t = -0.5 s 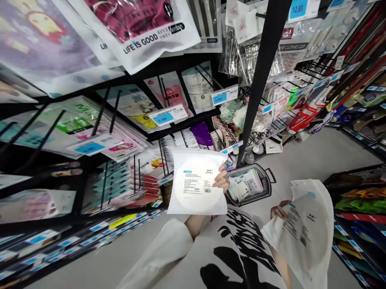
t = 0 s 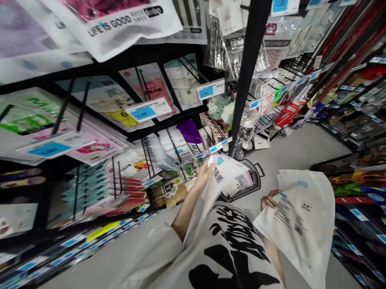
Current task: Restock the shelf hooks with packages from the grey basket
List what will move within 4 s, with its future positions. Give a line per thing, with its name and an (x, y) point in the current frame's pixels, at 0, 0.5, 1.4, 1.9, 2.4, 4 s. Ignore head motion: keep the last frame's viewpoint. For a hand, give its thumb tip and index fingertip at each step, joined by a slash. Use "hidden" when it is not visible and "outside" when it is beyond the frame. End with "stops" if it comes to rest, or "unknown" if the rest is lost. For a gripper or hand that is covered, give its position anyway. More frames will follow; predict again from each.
white steamer paper package: hidden (220, 183) (224, 180) (232, 186) (225, 169) (142, 206)
white steamer paper package: hidden hidden (264, 193) (283, 213) (239, 187) (128, 250)

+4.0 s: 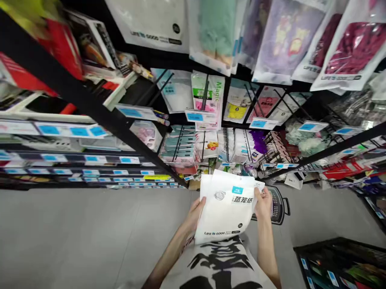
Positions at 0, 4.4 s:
white steamer paper package: (224, 209) (143, 157)
left hand: (206, 196)/(211, 198) (125, 156)/(127, 149)
right hand: (255, 188)/(257, 185) (93, 100)/(137, 96)

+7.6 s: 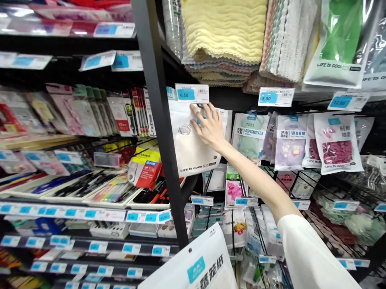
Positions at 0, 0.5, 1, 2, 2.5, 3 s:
white steamer paper package: hidden hidden hidden outside (194, 288) (202, 286)
white steamer paper package: (194, 138) (210, 132) stops
right hand: (190, 122)/(191, 106) (207, 126)/(209, 116) (196, 164)/(198, 162) (189, 228)/(194, 231) (195, 220)/(200, 224) (216, 187)/(205, 214)

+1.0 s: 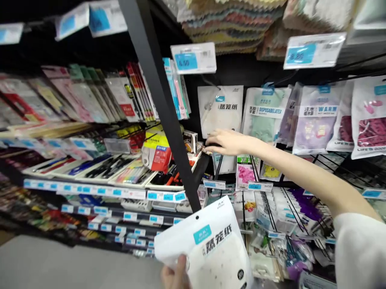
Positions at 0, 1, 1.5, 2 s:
white steamer paper package: hidden (216, 277) (212, 270) (219, 261)
right hand: (206, 150)/(208, 147) (203, 214)/(208, 216) (208, 208)/(214, 211) (229, 176)/(218, 202)

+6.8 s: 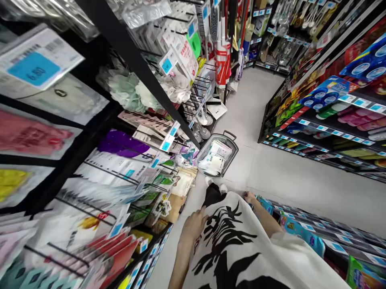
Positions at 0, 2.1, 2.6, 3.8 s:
bunch of white steamer paper packages: (212, 163) (210, 156) (206, 154) (191, 166)
right hand: (241, 196)/(242, 196) (220, 161)/(218, 162) (216, 169)/(213, 171) (209, 147)/(209, 149)

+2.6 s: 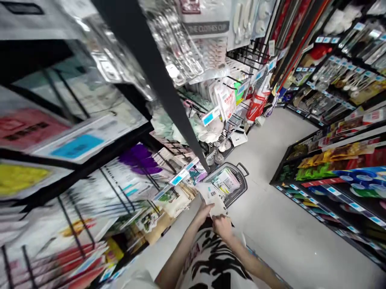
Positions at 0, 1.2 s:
bunch of white steamer paper packages: (212, 201) (190, 229)
left hand: (217, 203)/(215, 198) (159, 235)/(167, 224)
right hand: (216, 223)/(213, 222) (218, 210)/(217, 207)

